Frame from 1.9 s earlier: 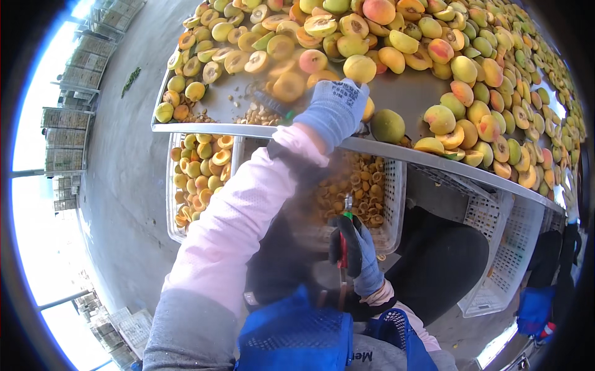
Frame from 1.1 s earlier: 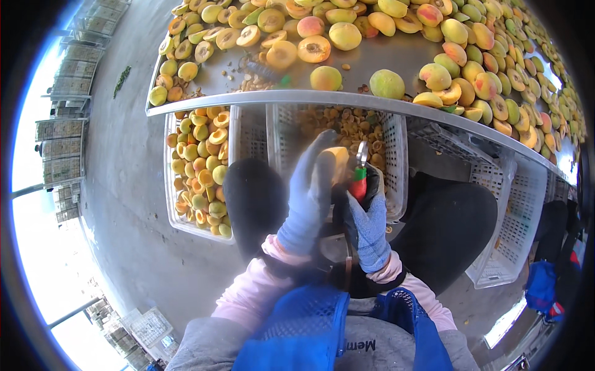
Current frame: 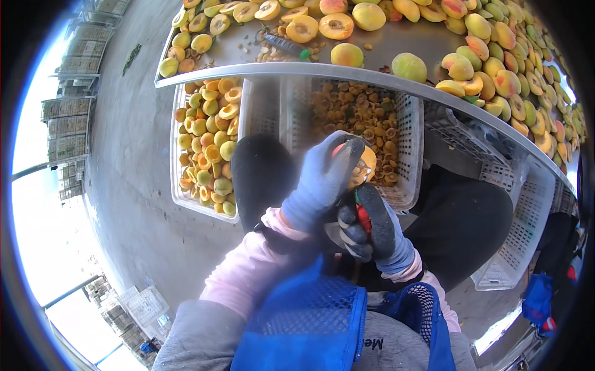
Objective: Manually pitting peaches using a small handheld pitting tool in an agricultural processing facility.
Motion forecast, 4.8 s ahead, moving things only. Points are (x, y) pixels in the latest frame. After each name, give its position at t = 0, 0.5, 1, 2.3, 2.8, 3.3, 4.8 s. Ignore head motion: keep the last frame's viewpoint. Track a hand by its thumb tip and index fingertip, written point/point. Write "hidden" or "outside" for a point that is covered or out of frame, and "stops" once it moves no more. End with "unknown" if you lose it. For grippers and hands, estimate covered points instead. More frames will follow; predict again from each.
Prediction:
red-handled pitting tool: (361, 208) (361, 199) (379, 188) (366, 185) hidden hidden hidden
left hand: (356, 145)/(362, 147) (353, 142)/(356, 143) (336, 137)/(354, 144) (221, 99)/(216, 87) unknown
right hand: (368, 189)/(347, 215) (369, 181)/(348, 204) (385, 171)/(374, 199) (358, 175)/(356, 184) (382, 184)/(372, 185) (412, 199)/(402, 196) (314, 157)/(331, 144)

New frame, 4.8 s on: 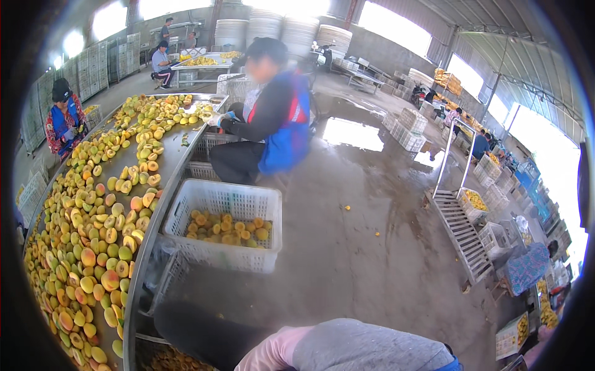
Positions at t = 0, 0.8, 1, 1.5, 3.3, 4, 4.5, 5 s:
red-handled pitting tool: hidden hidden outside outside outside (168, 364) (171, 362) outside
left hand: (176, 348)/(165, 341) outside outside outside outside outside outside outside
right hand: outside outside outside outside outside outside (168, 370)/outside outside

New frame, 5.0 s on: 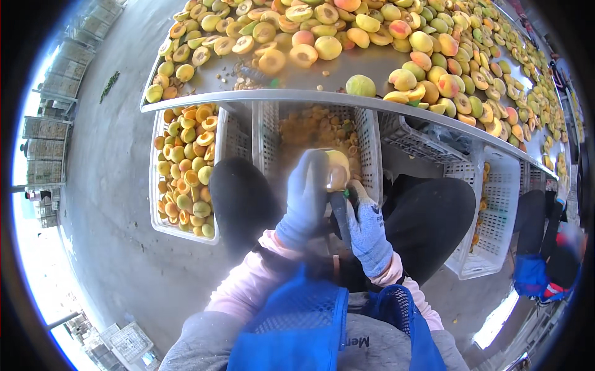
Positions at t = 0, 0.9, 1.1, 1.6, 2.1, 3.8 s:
red-handled pitting tool: (345, 194) (347, 195) (345, 194) (340, 193) (340, 215) (328, 157)
yellow-green peach half: (335, 171) (334, 174) (337, 174) (334, 180) (334, 187) hidden
orange peach half: (271, 61) (271, 61) (271, 61) (271, 61) (271, 61) (275, 49)
left hand: (341, 192)/(328, 155) (330, 168)/(332, 160) (330, 165)/(334, 163) (339, 178)/(341, 169) (338, 177)/(348, 176) (280, 66)/(271, 47)
right hand: (342, 198)/(344, 192) (336, 203)/(338, 186) (336, 210)/(335, 195) (338, 195)/(332, 210) (344, 197)/(338, 224) (327, 140)/(316, 161)

